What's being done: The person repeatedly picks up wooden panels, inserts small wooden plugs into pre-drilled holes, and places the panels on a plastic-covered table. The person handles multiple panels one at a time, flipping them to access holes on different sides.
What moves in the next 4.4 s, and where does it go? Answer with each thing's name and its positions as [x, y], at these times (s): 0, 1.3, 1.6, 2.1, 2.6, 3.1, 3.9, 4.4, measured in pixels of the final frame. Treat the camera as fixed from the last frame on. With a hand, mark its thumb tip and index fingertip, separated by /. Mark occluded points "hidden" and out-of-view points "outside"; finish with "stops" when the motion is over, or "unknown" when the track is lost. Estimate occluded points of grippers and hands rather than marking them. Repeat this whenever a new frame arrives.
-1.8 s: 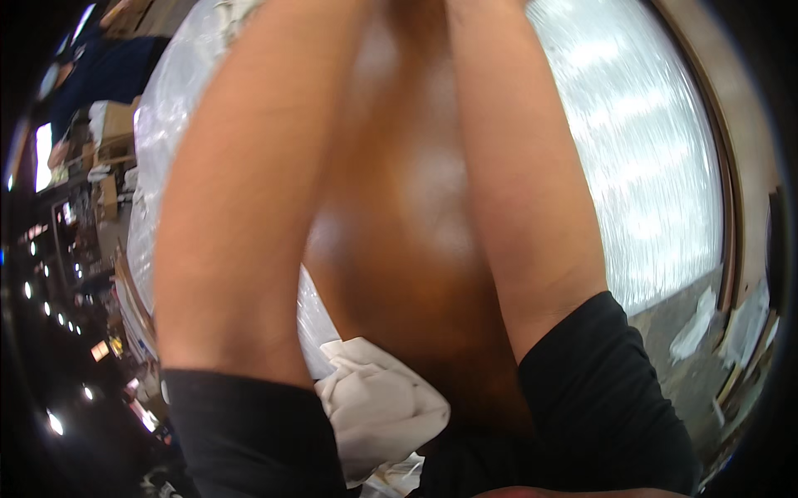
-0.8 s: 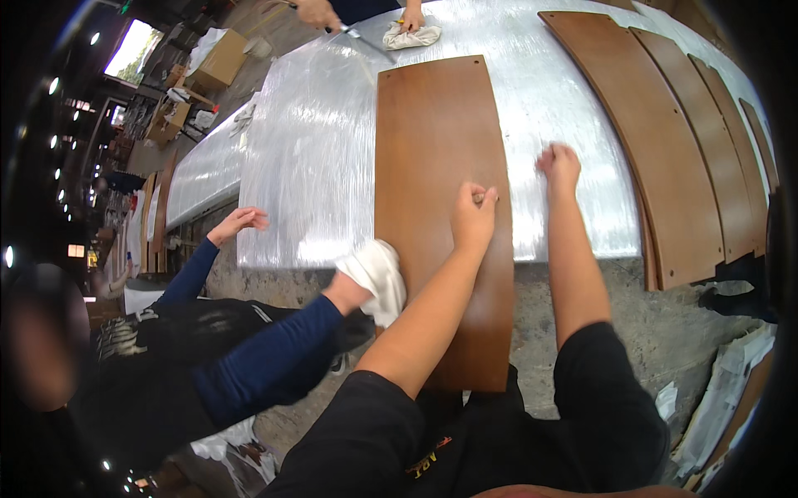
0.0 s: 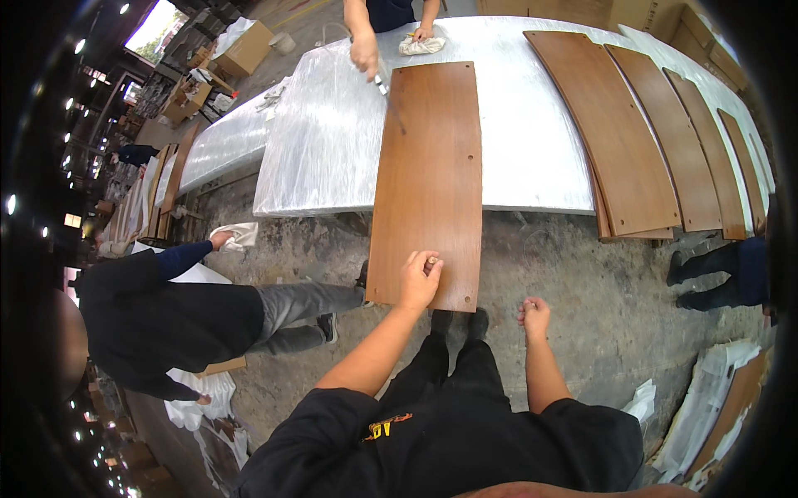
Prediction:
short thick wooden plug: [434, 261] hidden [453, 304] [390, 73] [408, 74] [401, 73] [398, 74] hidden
left hand: [439, 263]/[436, 257] [401, 329]/[403, 328] [453, 306]/[454, 299] [387, 70]/[387, 72] [407, 73]/[406, 76] [402, 67]/[398, 72] [400, 69]/[392, 76] [471, 80]/[465, 79]
right hand: [527, 303]/[525, 302] [565, 326]/[566, 331] [536, 212]/[538, 223] [494, 86]/[493, 92] [504, 95]/[503, 100] [504, 95]/[505, 98] [507, 89]/[506, 93] [513, 87]/[512, 88]

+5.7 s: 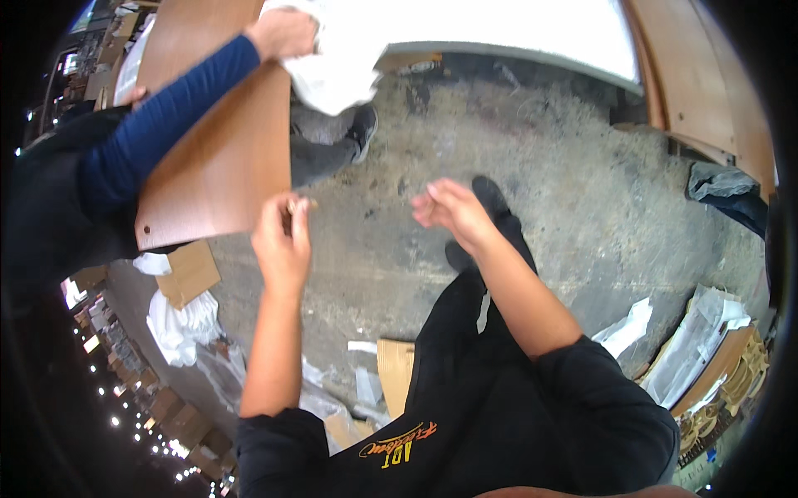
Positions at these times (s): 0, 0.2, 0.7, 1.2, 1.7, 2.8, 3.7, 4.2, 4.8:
brown wooden panel with drilled holes: [686, 62] [686, 62] [686, 62] [608, 12] [594, 8] outside outside outside outside
brown wooden panel with drilled holes: hidden [651, 81] [651, 81] [689, 42] [674, 18] [574, 9] outside outside outside
short thick wooden plug: [308, 204] [371, 236] [651, 203] [726, 78] [711, 74] [672, 33] [681, 43] stops
left hand: [310, 205]/[303, 205] [359, 219]/[356, 227] [635, 204]/[612, 181] [638, 98]/[599, 67] [624, 88]/[597, 92] [446, 92]/[400, 111] outside [532, 99]/[519, 113] [487, 97]/[476, 128]
right hand: [426, 191]/[422, 197] [528, 228]/[524, 228] [629, 192]/[624, 210] [718, 81]/[711, 80] [709, 83]/[701, 81] [668, 37]/[664, 29] [586, 17]/[599, 57] outside/[594, 28] unknown

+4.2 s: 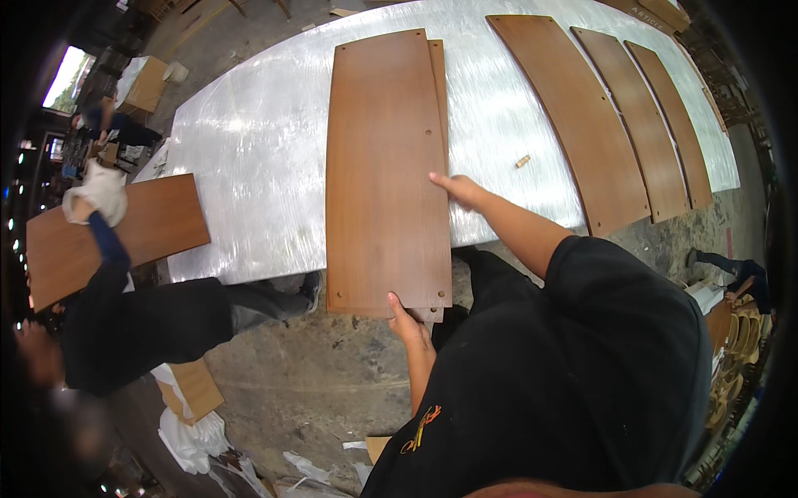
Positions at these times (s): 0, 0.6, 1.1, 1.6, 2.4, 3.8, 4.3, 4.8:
brown wooden panel with drilled holes: [384, 162] [341, 165] [309, 111] [295, 117] [291, 126] [290, 121] stops
brown wooden panel with drilled holes: [443, 137] [358, 164] [329, 123] [325, 129] [328, 129] stops
left hand: [388, 294]/[393, 293] [347, 324]/[356, 327] [347, 245]/[305, 227] [333, 242]/[300, 244] [336, 237]/[307, 241] stops
right hand: [431, 171]/[442, 195] [329, 193]/[376, 194] [351, 98]/[346, 102] [302, 39]/[308, 38] [300, 45]/[305, 31] [312, 42]/[313, 36] [307, 37]/[311, 32] [323, 34]/[324, 31]

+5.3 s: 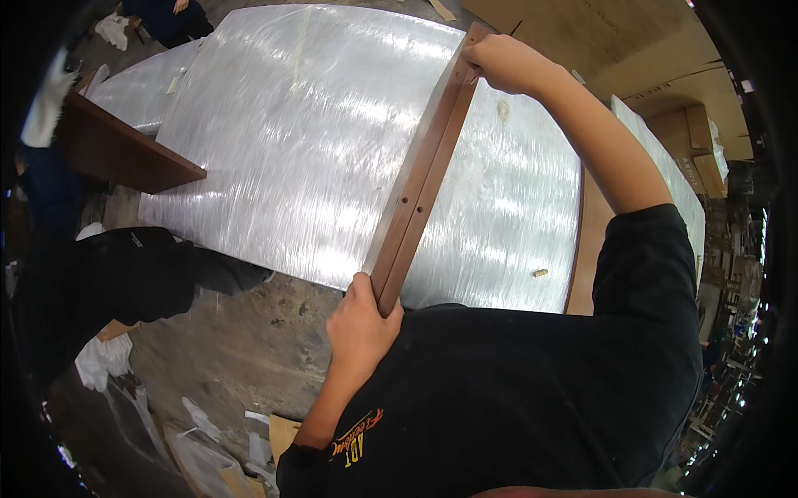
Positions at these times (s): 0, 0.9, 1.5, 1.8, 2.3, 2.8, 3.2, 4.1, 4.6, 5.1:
brown wooden panel with drilled holes: [418, 166] [417, 167] [417, 168] [414, 170] [374, 260] [363, 289] [375, 266] [403, 216] [382, 265] [374, 271]
brown wooden panel with drilled holes: [434, 172] [433, 173] [432, 174] [430, 176] [385, 271] [383, 285] [393, 263] [421, 224] [398, 268] [396, 268]
thin wooden stick: hidden hidden hidden [455, 52] [347, 275] [344, 342] hidden hidden hidden hidden
left hand: [394, 301]/[368, 290] [395, 301]/[367, 286] [396, 299]/[368, 286] [392, 296]/[363, 284] [352, 383]/[325, 384] [355, 373]/[329, 372] stops
right hand: [469, 67]/[479, 62] [464, 64]/[490, 74] [476, 69]/[485, 68] [459, 59]/[460, 57] [368, 258]/[363, 249] [357, 340]/[351, 339] [352, 340]/[364, 321] [352, 329]/[356, 316] [359, 333]/[364, 324] [346, 348]/[373, 324]

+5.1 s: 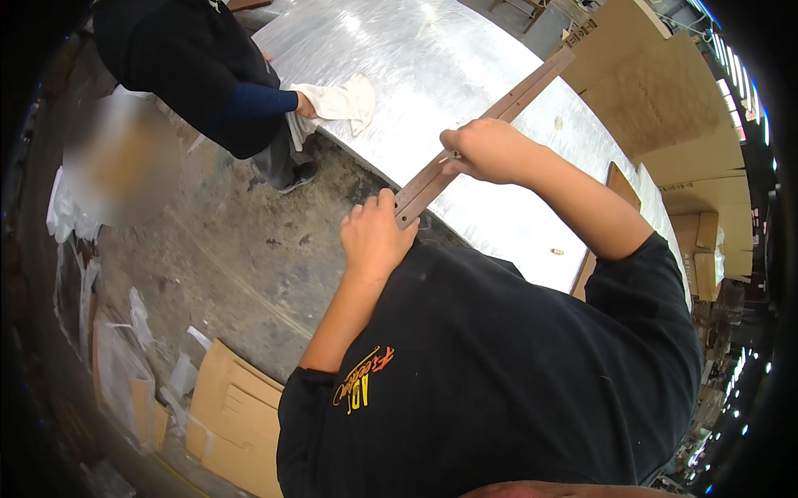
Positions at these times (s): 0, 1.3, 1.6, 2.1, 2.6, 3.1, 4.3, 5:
brown wooden panel with drilled holes: [486, 115] [483, 117] [476, 127] [482, 126] [483, 121] [473, 119] [452, 194] [456, 204]
brown wooden panel with drilled holes: [504, 117] [505, 120] [492, 125] [493, 124] [498, 123] [492, 128] [525, 206] [513, 190]
thin wooden stick: hidden [447, 163] [453, 165] hidden hidden hidden [535, 198] [571, 228]
left hand: [410, 222]/[389, 207] [412, 222]/[390, 207] [411, 221]/[389, 206] [411, 218]/[389, 203] [412, 218]/[389, 204] [409, 220]/[385, 206] [394, 201]/[383, 191] [420, 125]/[406, 120]
right hand: [438, 162]/[466, 156] [448, 152]/[459, 145] [462, 160]/[463, 155] [449, 165]/[471, 161] [444, 166]/[459, 164] [458, 175]/[463, 166] [537, 199]/[531, 204] [564, 240]/[567, 232]

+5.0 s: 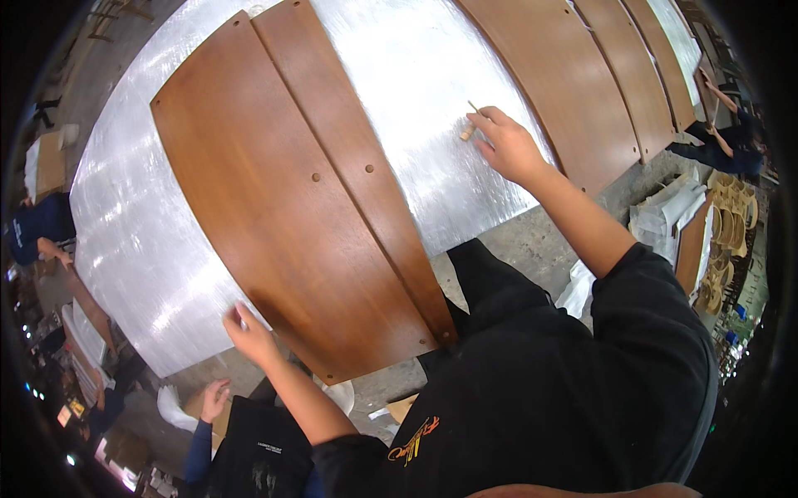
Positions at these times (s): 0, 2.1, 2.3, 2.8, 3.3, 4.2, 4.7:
brown wooden panel with drilled holes: [272, 212] [272, 212] [272, 212] [272, 212] [272, 212] [370, 254] [377, 235]
short thick wooden plug: [468, 132] outside outside [322, 45] [361, 131] [331, 316] hidden
left hand: [242, 300]/[235, 303] [247, 213]/[224, 216] [241, 217]/[219, 219] [237, 212]/[218, 217] [288, 342]/[281, 334] [319, 372]/[312, 355] [317, 376]/[304, 356]
right hand: [485, 136]/[478, 121] outside outside outside [347, 155]/[350, 145] [333, 348]/[329, 341] [329, 371]/[327, 364]

